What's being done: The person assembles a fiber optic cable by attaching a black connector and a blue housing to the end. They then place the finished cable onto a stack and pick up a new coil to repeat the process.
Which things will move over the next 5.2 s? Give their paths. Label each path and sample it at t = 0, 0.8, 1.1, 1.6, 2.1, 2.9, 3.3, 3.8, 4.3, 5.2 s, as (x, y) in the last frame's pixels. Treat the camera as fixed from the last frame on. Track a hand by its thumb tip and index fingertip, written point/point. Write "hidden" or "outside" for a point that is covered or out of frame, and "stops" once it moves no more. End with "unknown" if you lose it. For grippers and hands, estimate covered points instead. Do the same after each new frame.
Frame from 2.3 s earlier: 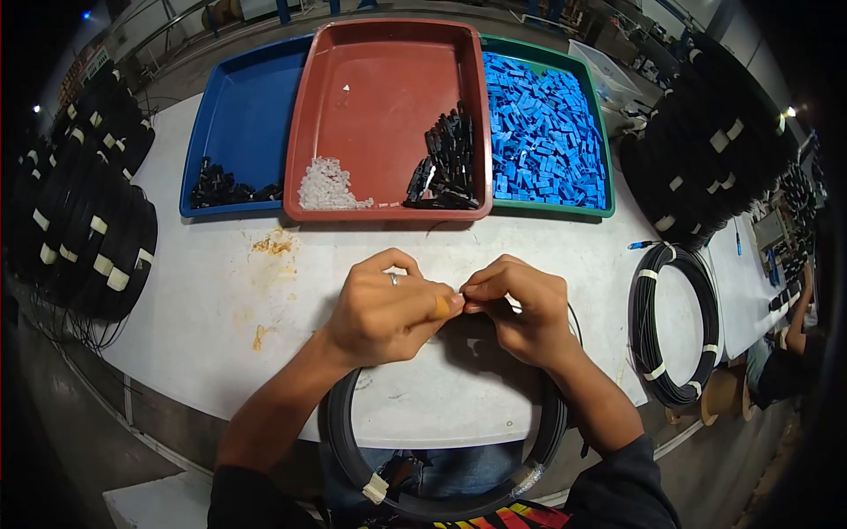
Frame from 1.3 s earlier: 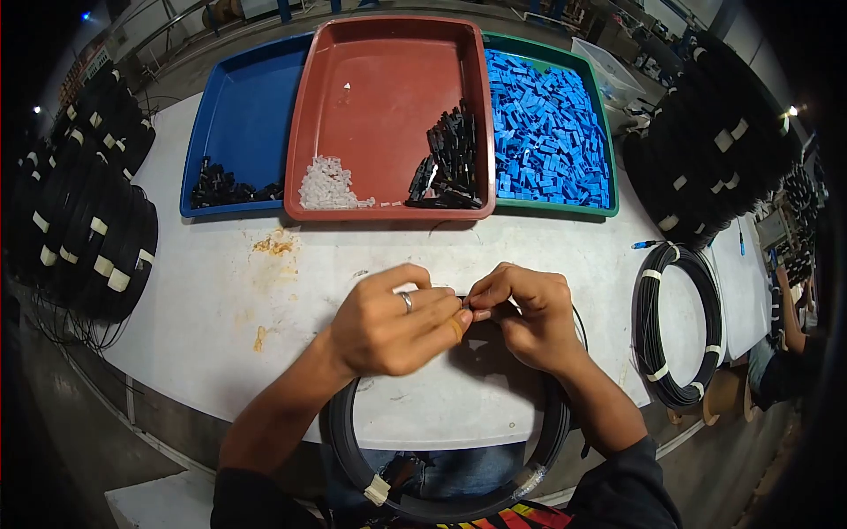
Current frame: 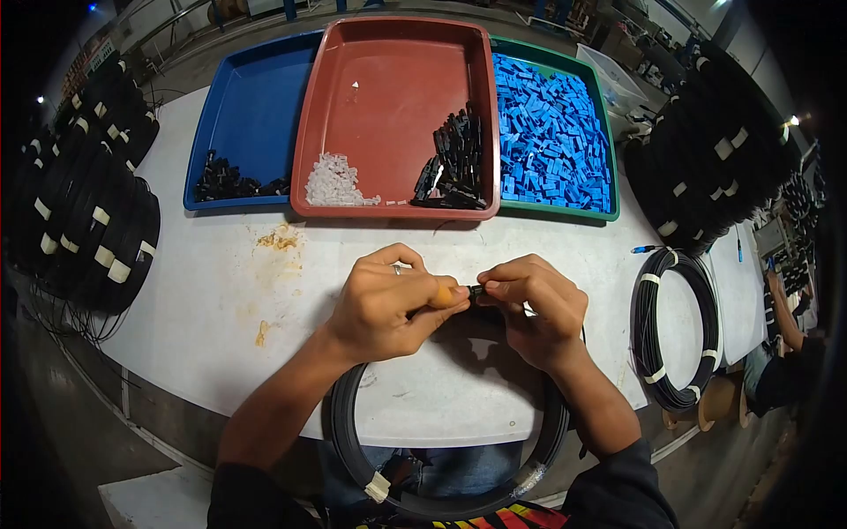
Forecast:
left hand: (461, 306)/(453, 301) (459, 307)/(449, 299) (465, 317)/(460, 308) (460, 310)/(452, 308) (461, 309)/(445, 318) (472, 308)/(458, 305) (464, 302)/(452, 304) (459, 307)/(445, 313) (467, 313)/(451, 328) (464, 314)/(455, 312)
right hand: (497, 293)/(497, 288) (506, 293)/(496, 294) (500, 318)/(496, 305) (495, 299)/(492, 290) (488, 313)/(484, 301) (500, 300)/(497, 302) (495, 303)/(490, 296) (492, 309)/(488, 300) (494, 312)/(492, 301) (497, 301)/(494, 297)

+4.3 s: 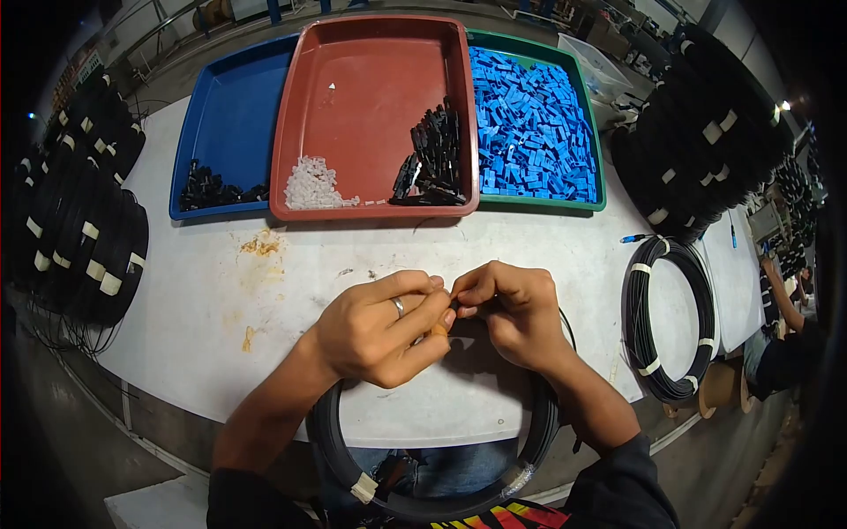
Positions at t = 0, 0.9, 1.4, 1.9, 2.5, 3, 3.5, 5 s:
left hand: (444, 312)/(427, 328) (441, 313)/(430, 311) (441, 310)/(431, 311) (438, 313)/(424, 324) (445, 312)/(426, 327) (447, 314)/(435, 311) (443, 316)/(420, 338) (447, 309)/(427, 322)

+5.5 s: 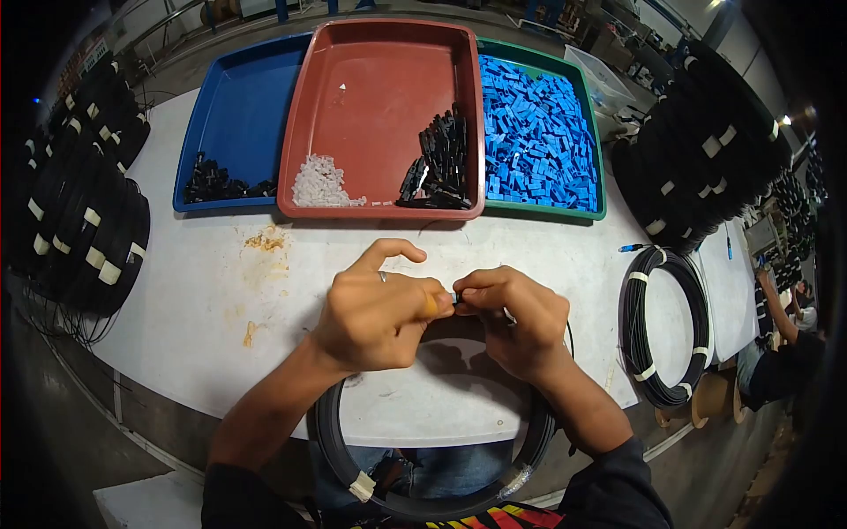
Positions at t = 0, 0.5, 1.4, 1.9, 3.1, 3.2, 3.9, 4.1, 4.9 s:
black cable coil with blue connectors: (431, 409) (434, 409) (435, 411) (439, 408) (198, 432) (328, 429) (432, 409) (439, 397) (435, 413)
left hand: (440, 305)/(428, 311) (449, 317)/(425, 333) (443, 318)/(420, 328) (330, 318)/(333, 296) (243, 510)/(227, 490) (313, 525)/(261, 498) (423, 485)/(467, 510) (409, 526)/(411, 505) (345, 378)/(314, 326)
right hand: (479, 310)/(476, 299) (475, 329)/(467, 309) (469, 308)/(463, 303) (496, 278)/(510, 219) (288, 279)/outside (361, 305)/(296, 162) (516, 295)/(506, 252) (464, 316)/(478, 254) (410, 320)/(401, 282)

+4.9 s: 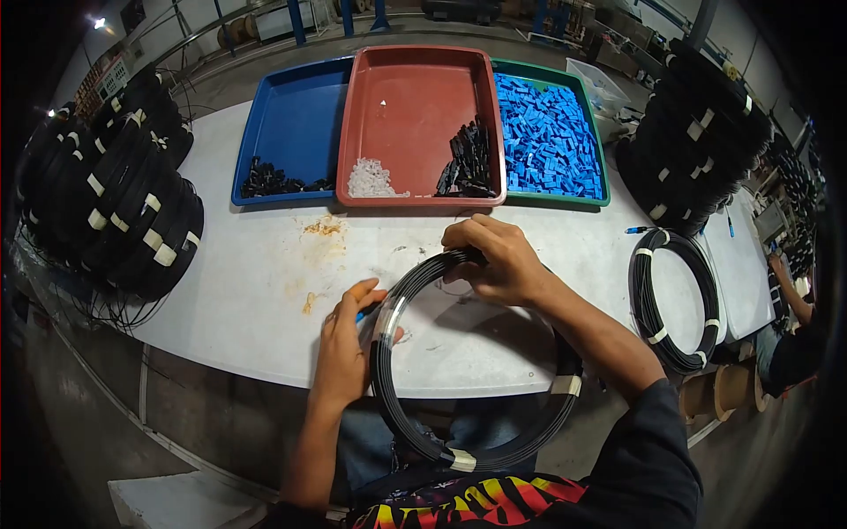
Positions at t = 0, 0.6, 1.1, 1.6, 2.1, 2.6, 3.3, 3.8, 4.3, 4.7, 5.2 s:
black cable coil with blue connectors: (475, 358) (483, 346) (533, 328) (575, 305) stops
black cable coil with blue connectors: (674, 299) (674, 299) (674, 299) (665, 309) (668, 305) (765, 293) (734, 84) (711, 97) stops
left hand: (398, 329)/(374, 285) (392, 317)/(394, 286) (457, 348)/(438, 289) (657, 292)/(634, 236) (648, 272)/(648, 230) (754, 216)/(769, 202) (701, 26)/(711, 16) (680, 41)/(689, 32) (679, 43)/(684, 33) (669, 7)/(663, 17) (666, 10)/(665, 22)
right hand: (453, 276)/(447, 241) (497, 283)/(497, 224) (583, 363)/(613, 336) (700, 333)/(718, 335) (702, 336)/(719, 324) (781, 359)/(795, 364) unknown

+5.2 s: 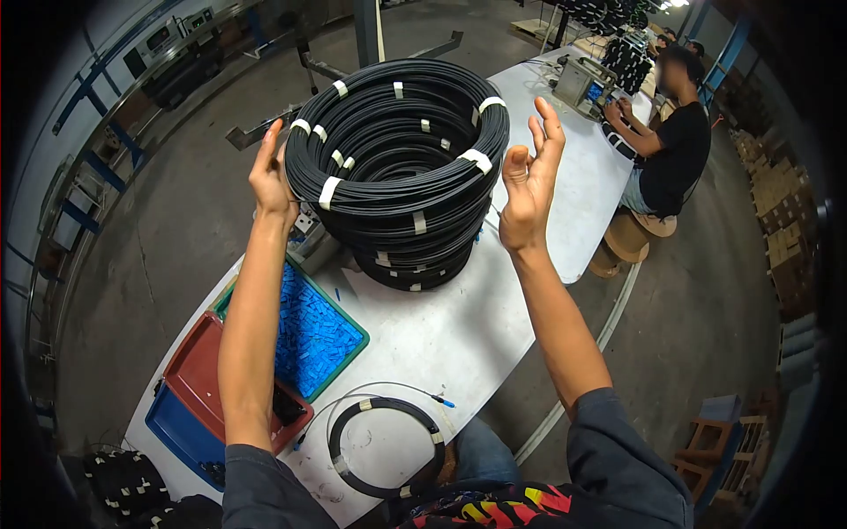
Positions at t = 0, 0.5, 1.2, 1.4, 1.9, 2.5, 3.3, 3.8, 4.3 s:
black cable coil with blue connectors: (386, 447) (386, 447) (395, 433) (428, 404) (470, 350) (466, 339) (473, 336) (462, 342) (462, 342)
left hand: (265, 131)/(284, 118) (292, 274)/(289, 257) (356, 454)/(324, 437) (378, 410)/(365, 383) (425, 338)/(425, 308) (423, 358)/(405, 337) (409, 372)/(391, 351) (263, 505)/(257, 501) outside
right hand: (509, 151)/(541, 102) (400, 393)/(407, 353) (423, 405)/(413, 388) (469, 387)/(472, 367) (513, 344)/(522, 326) (512, 343)/(522, 325) (520, 337)/(530, 327) (303, 445)/(300, 438) (149, 518)/(135, 495)

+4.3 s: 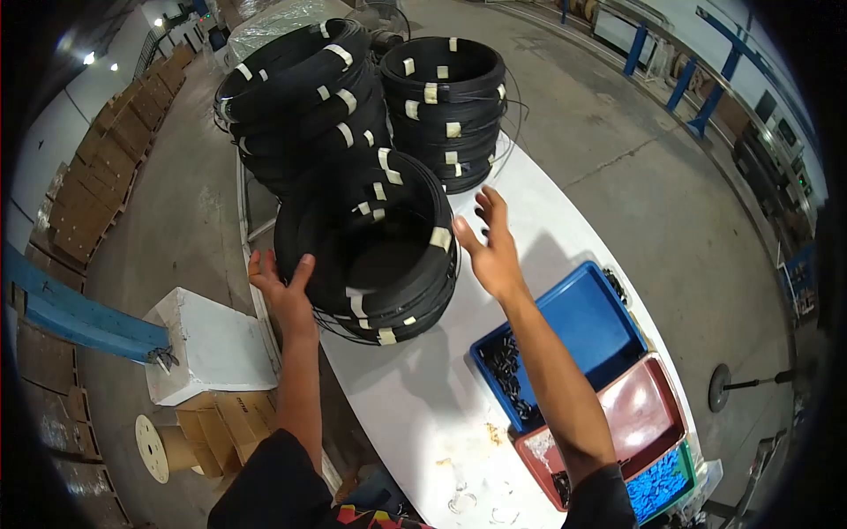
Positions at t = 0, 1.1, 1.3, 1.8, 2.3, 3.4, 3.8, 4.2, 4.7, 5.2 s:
black cable coil with bare ends: (364, 233) (465, 477) (459, 489) (456, 505) (452, 504) (454, 509) (455, 514) (456, 518) (472, 518) (471, 519)
left hand: (306, 258)/(261, 249) (403, 497)/(410, 481) (403, 495)/(418, 477) (417, 489)/(439, 480) (411, 447)/(409, 439) (447, 474)/(450, 470) (453, 481)/(466, 469) (478, 483)/(498, 482) (520, 509)/(531, 519) (504, 491)/(511, 485)
right hand: (450, 223)/(486, 190) (518, 501)/(563, 470) (501, 518)/(537, 500) outside (520, 517)/(529, 512) (575, 501)/(580, 496) (601, 506)/(611, 502) (625, 479)/(628, 475) (578, 500)/(578, 499) (540, 505)/(539, 507)

